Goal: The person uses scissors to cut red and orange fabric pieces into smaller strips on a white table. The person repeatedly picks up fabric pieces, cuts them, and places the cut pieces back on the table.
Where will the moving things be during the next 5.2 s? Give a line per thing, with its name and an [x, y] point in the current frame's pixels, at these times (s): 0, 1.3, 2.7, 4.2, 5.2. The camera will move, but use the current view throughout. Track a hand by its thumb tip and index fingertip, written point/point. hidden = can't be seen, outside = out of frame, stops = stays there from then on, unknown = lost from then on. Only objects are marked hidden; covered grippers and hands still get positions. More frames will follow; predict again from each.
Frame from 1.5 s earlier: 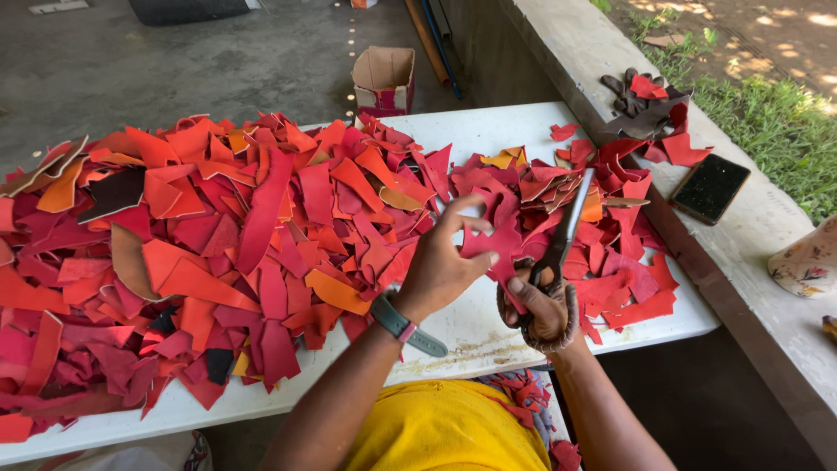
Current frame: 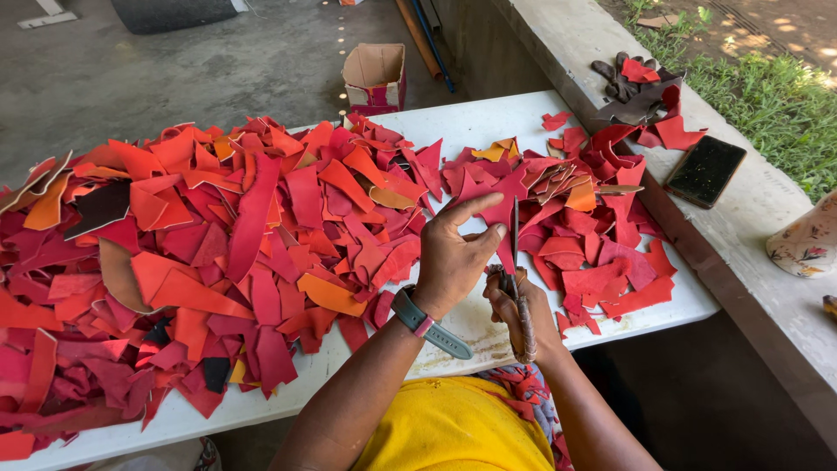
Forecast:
large scissors with wrapped handles: [513, 272] [539, 259] [650, 260] [652, 262] [644, 262]
crimson fabric scrap with pointed tail: [502, 207] [442, 199] hidden hidden hidden
star-shaped crimson fabric scrap: hidden hidden [499, 203] [491, 208] [454, 225]
left hand: [500, 226]/[499, 195] [456, 213]/[436, 179] [495, 289]/[492, 284] [505, 247]/[494, 239] [445, 258]/[445, 232]
right hand: [492, 291]/[493, 292] [512, 270]/[512, 289] [619, 261]/[612, 281] [621, 264]/[610, 286] [611, 264]/[604, 279]

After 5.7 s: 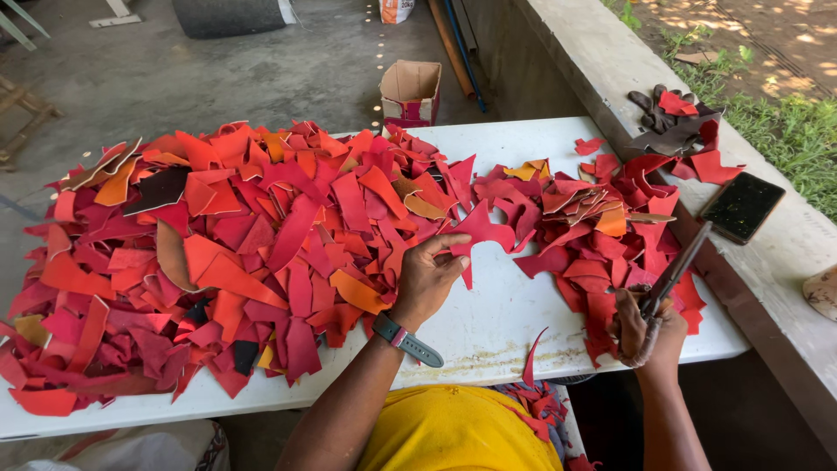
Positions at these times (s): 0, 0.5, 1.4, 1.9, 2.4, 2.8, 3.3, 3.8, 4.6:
large scissors with wrapped handles: [657, 294] [532, 306] [529, 295] [545, 285] [653, 276] [646, 281] [635, 284] [585, 273] [620, 270]
star-shaped crimson fabric scrap: [479, 229] [487, 211] [528, 224] [535, 251] [299, 176] hidden hidden hidden hidden
curved crimson fabric offcut: hidden hidden hidden hidden [539, 281] [539, 281] [522, 261] [498, 256] [521, 318]
left hand: [467, 261]/[468, 238] [480, 250]/[479, 218] [517, 256]/[519, 216] [535, 277]/[540, 236] [312, 177]/[296, 141] [507, 302]/[522, 288] [506, 254]/[511, 241] [493, 264]/[483, 234] [517, 326]/[524, 316]
right hand: [620, 293]/[618, 305] [518, 340]/[514, 343] [505, 308]/[504, 323] [517, 301]/[516, 320] [617, 283]/[615, 305] [612, 286]/[608, 309] [602, 293]/[599, 314] [569, 293]/[541, 292] [589, 281]/[560, 277]

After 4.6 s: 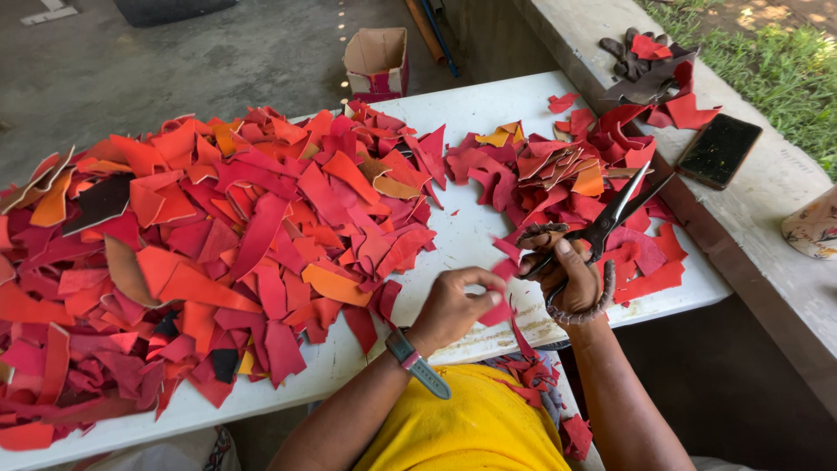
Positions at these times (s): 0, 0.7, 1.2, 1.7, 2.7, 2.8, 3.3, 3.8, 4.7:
large scissors with wrapped handles: [598, 232] [539, 251] [525, 255] [521, 261] [549, 259] [526, 272] [493, 290] [510, 285] [647, 245]
curved crimson fabric offcut: [501, 290] [428, 261] [424, 239] [416, 240] [457, 206] [457, 219] [435, 223] [448, 216] [486, 308]
left hand: [499, 299]/[505, 288] [429, 248]/[427, 202] [418, 229]/[422, 196] [407, 220]/[410, 188] [448, 202]/[446, 181] [442, 198]/[437, 175] [425, 189]/[417, 187] [429, 207]/[427, 170] [463, 352]/[492, 255]
right hand: [567, 247]/[539, 245] [506, 271]/[496, 284] [498, 279]/[489, 287] [496, 280]/[489, 293] [529, 287]/[520, 302] [511, 297]/[501, 311] [483, 313]/[475, 331] [496, 306]/[491, 323] [625, 259]/[603, 262]

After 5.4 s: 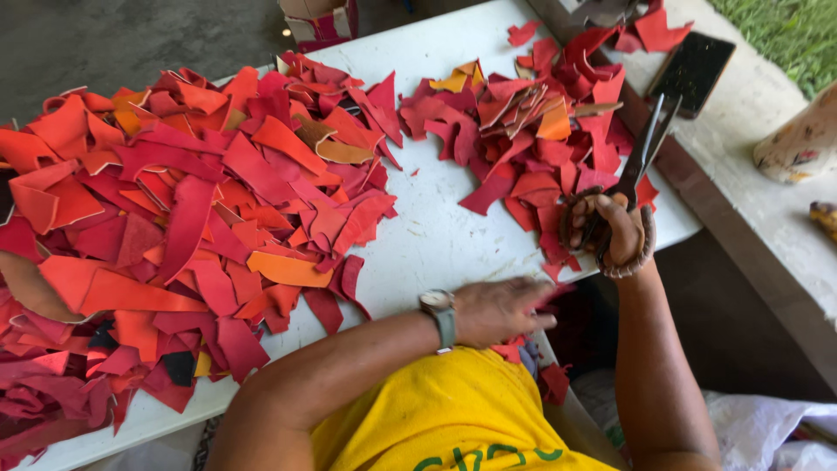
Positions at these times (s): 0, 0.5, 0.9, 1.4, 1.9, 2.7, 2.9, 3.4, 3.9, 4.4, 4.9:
large scissors with wrapped handles: [629, 181] [704, 168] [660, 200] [608, 154] [574, 190] [525, 193] [526, 185] [549, 191] [546, 198] [542, 200] [534, 200]
notched crimson fabric scrap: [489, 190] [500, 175] [466, 216] [483, 242] [422, 205] [419, 213] [450, 234] [456, 247] [462, 228] [402, 195] [416, 208]
left hand: [521, 331]/[552, 325] [526, 226]/[510, 204] [467, 226]/[451, 231] [472, 246]/[475, 236] [419, 196]/[409, 194] [405, 212]/[396, 201] [436, 241]/[431, 229] [437, 233]/[435, 227] [459, 245]/[447, 215] [374, 187]/[395, 176] [361, 200]/[404, 185]
right hand: [604, 199]/[580, 210] [669, 181]/[638, 186] [617, 195]/[615, 192] [566, 155]/[567, 160] [520, 211]/[518, 225] [486, 235]/[476, 226] [471, 222]/[468, 226] [499, 221]/[497, 212] [495, 219]/[494, 227] [493, 220]/[492, 231] [491, 218]/[489, 223]

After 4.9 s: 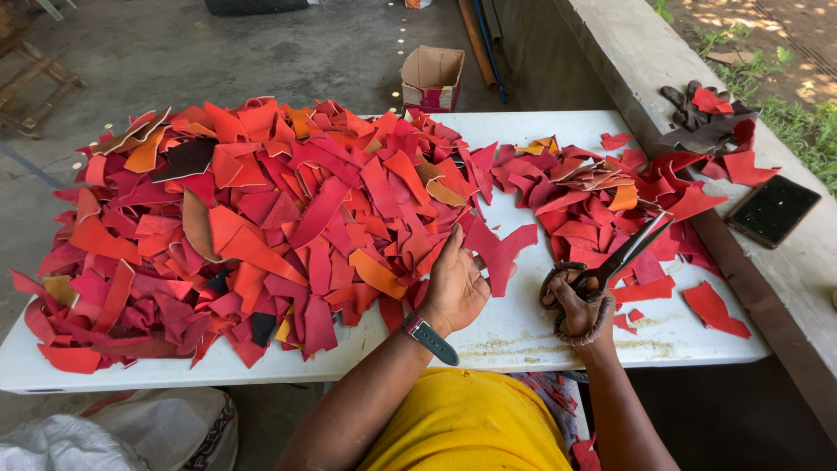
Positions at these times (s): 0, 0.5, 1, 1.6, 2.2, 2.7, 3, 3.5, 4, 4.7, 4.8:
large scissors with wrapped handles: [603, 273] [602, 275] [599, 276] [569, 273] [595, 267] [589, 272] [531, 297] [519, 292] [517, 292] [528, 293] [530, 291]
notched crimson fabric scrap: [498, 251] [496, 254] [497, 264] [481, 247] [527, 295] [507, 264] [496, 200] [505, 220] [500, 218] [521, 242] [520, 247]
left hand: [454, 232]/[490, 230] [454, 233]/[492, 232] [468, 243]/[494, 241] [473, 234]/[476, 220] [506, 273]/[510, 257] [508, 272]/[508, 242] [495, 218]/[494, 189] [505, 234]/[503, 203] [504, 231]/[502, 203] [522, 257]/[520, 227] [525, 265]/[525, 235]
right hand: [559, 280]/[555, 284] [556, 280]/[552, 288] [553, 280]/[550, 288] [528, 293]/[525, 299] [550, 281]/[552, 291] [541, 292]/[540, 308] [516, 319]/[509, 311] [501, 308]/[498, 299] [499, 303]/[496, 307] [508, 304]/[507, 313] [509, 301]/[511, 312]

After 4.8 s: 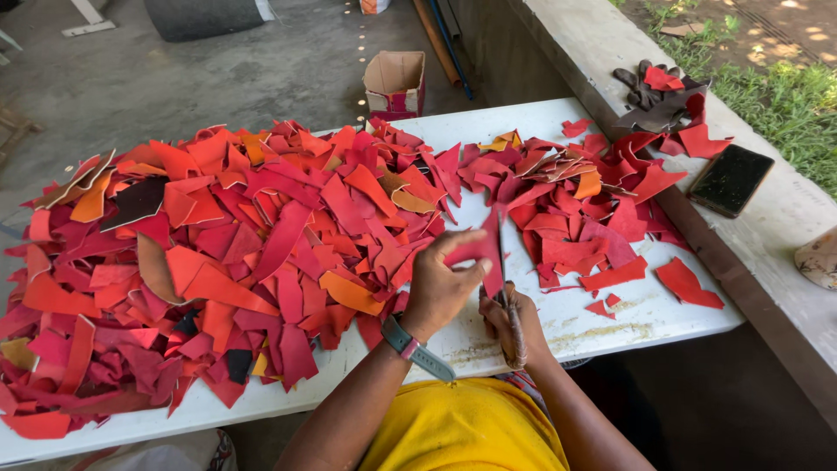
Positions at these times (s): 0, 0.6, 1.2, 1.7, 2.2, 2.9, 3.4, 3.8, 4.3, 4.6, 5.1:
large scissors with wrapped handles: [504, 288] [531, 275] [574, 263] [578, 259] [574, 265] [531, 273] [498, 283] [501, 280] [577, 280] [681, 265] [674, 267]
notched crimson fabric scrap: [481, 247] [489, 260] [466, 260] [455, 276] [471, 278] [464, 213] [465, 208] [483, 231] [359, 186] hidden hidden
left hand: [489, 265]/[486, 235] [496, 277]/[476, 242] [474, 283]/[488, 279] [473, 269]/[469, 268] [468, 278]/[482, 277] [452, 206]/[450, 189] [457, 208]/[451, 187] [489, 235]/[479, 208] [376, 192]/[360, 165] [490, 258]/[492, 236] [569, 267]/[571, 256]
right hand: [484, 300]/[488, 311] [505, 285]/[509, 310] [550, 269]/[550, 293] [551, 267]/[550, 287] [548, 269]/[547, 289] [513, 285]/[516, 307] [487, 307]/[481, 298] [488, 302]/[488, 315] [556, 294]/[552, 312] [650, 269]/[644, 287] [643, 269]/[635, 286]

